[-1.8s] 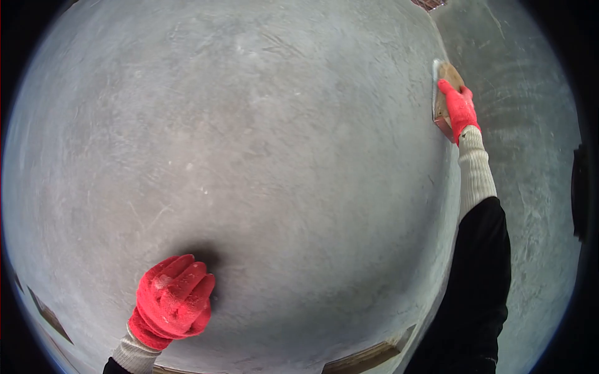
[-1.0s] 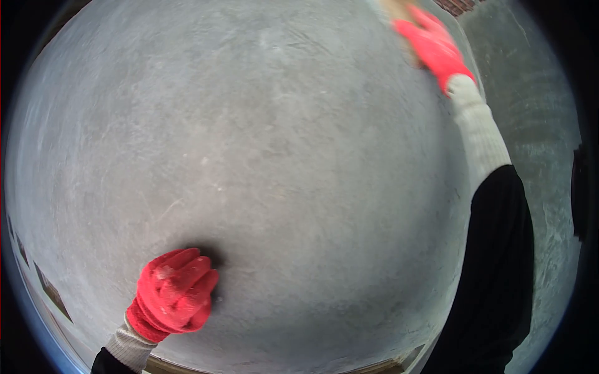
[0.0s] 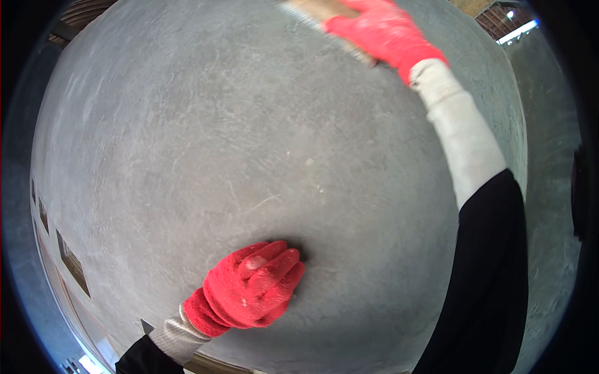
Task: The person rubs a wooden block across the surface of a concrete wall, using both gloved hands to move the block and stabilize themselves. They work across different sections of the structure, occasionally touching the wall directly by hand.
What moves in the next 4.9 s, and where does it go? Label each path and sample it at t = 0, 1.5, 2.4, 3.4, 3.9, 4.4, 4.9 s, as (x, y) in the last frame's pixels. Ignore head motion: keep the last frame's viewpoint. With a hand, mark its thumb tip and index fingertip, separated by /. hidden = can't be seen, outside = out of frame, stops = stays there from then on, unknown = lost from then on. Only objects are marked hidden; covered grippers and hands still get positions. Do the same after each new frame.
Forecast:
wooden sanding block: (329, 21) (424, 108) (366, 182) (413, 269) (411, 310) (416, 338) (450, 345)
left hand: (278, 283)/(300, 268) (183, 187)/(195, 163) (181, 190)/(196, 163) (184, 188)/(198, 163) (180, 185)/(192, 159) (177, 179)/(189, 156) (181, 178)/(192, 155)
right hand: (348, 22)/outside (425, 119)/(446, 84) (385, 222)/(412, 166) (410, 310)/(441, 280) (414, 336)/(438, 318) (401, 360)/(430, 346) (423, 362)/(452, 353)

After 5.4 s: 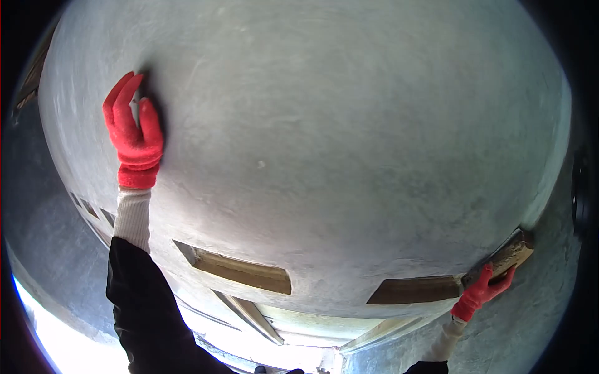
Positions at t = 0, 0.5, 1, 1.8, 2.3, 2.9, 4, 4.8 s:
wooden sanding block: (501, 260) (431, 259) (412, 267) (282, 111) (219, 65) hidden hidden outside
left hand: (141, 97)/(139, 71) (116, 125)/(107, 105) (107, 136)/(99, 117) (112, 147)/(105, 126) (112, 144)/(105, 124) (111, 139)/(106, 121) stops
right hand: (486, 261)/(510, 261) (385, 264)/(433, 266) (385, 259)/(429, 269) (291, 172)/(283, 117) (239, 114)/(219, 36) unknown

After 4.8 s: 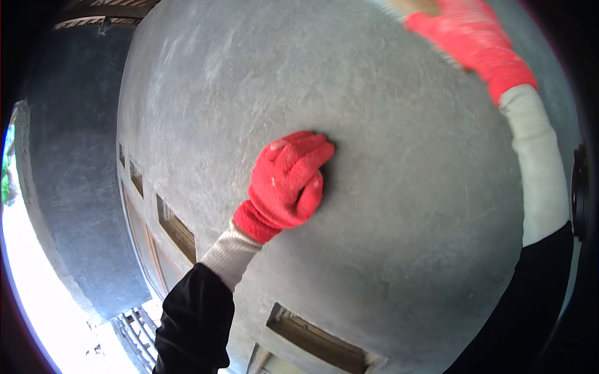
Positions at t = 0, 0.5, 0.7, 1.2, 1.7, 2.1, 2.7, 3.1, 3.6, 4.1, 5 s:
wooden sanding block: (426, 19) (414, 46) (505, 69) (530, 133) (506, 218) (392, 272) (459, 339) (388, 339) (397, 338) (283, 277) (361, 260)
left hand: (316, 173)/(330, 147) (308, 171)/(319, 144) (250, 174)/(254, 148) (240, 181)/(241, 154) (238, 184)/(245, 160) (239, 183)/(249, 160) (239, 181)/(248, 158) (238, 178)/(246, 156) unknown
right hand: (435, 20)/outside (451, 79)/(455, 36) (515, 103)/(530, 68) (533, 168)/(556, 137) (488, 266)/(524, 238) (389, 310)/(423, 283) (420, 350)/(460, 349) (377, 356)/(412, 356) (375, 355)/(416, 356) (276, 303)/(296, 296) (324, 294)/(350, 291)

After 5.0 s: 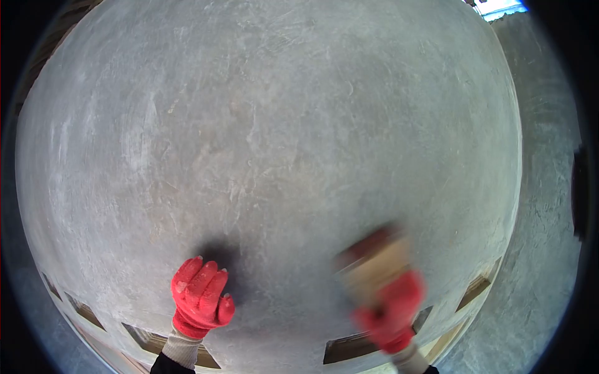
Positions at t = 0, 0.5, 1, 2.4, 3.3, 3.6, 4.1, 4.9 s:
wooden sanding block: (377, 269) (361, 285) (404, 246) (450, 53) outside outside (170, 69) (382, 20)
left hand: (228, 293)/(224, 272) (228, 297)/(226, 278) (226, 295)/(225, 278) (213, 274)/(207, 246) (220, 276)/(217, 246) (221, 273)/(217, 244) (201, 271)/(195, 245) (160, 260)/(158, 242)
right hand: (368, 309)/(389, 292) (353, 314)/(379, 293) (389, 287)/(410, 262) (431, 43)/(449, 34) outside outside (209, 66)/(205, 21) (366, 9)/outside

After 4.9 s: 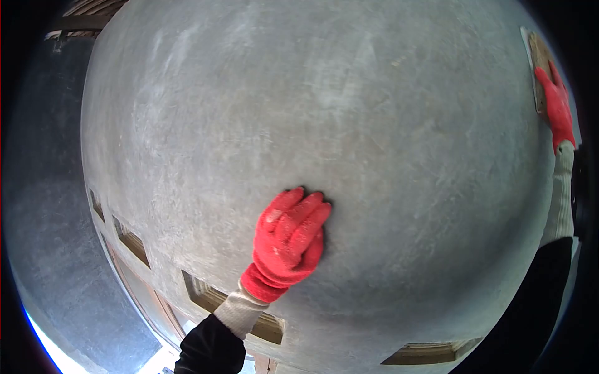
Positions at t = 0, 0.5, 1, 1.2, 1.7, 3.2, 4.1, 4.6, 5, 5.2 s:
wooden sanding block: (539, 73) (546, 101) (559, 148) (482, 156) (478, 217) (511, 332) (306, 302) (309, 301) (266, 294) (390, 318)
left hand: (308, 224)/(325, 203) (312, 227)/(327, 206) (315, 234)/(329, 212) (317, 235)/(330, 212) (314, 234)/(326, 210) (316, 232)/(330, 204) (237, 235)/(240, 216) (213, 229)/(214, 206) (199, 222)/(200, 196) (198, 222)/(200, 195)

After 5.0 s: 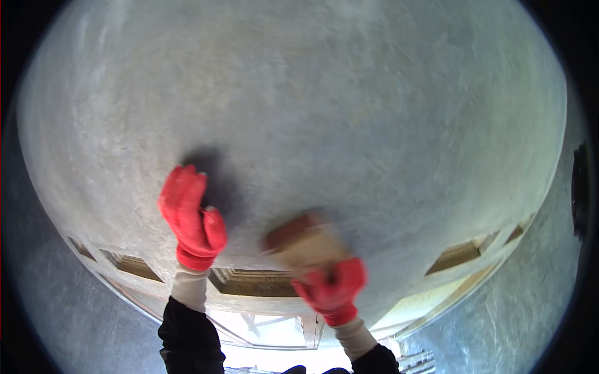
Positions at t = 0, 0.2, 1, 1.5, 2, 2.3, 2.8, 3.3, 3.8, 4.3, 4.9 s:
wooden sanding block: (307, 251) (433, 228) (345, 175) (362, 76) outside hidden hidden hidden hidden hidden outside
left hand: (211, 204)/(199, 171) (209, 204)/(198, 171) (226, 219)/(223, 194) (228, 219)/(227, 194) (218, 199)/(212, 170) (220, 198)/(215, 170) (224, 185)/(213, 157) (231, 184)/(203, 147) (230, 187)/(209, 156) (202, 213)/(183, 184) (191, 198)/(174, 170)
right hand: (316, 274)/(342, 258) (404, 251)/(433, 245) (370, 217)/(381, 190) (389, 144)/(392, 101) (410, 5)/outside unknown

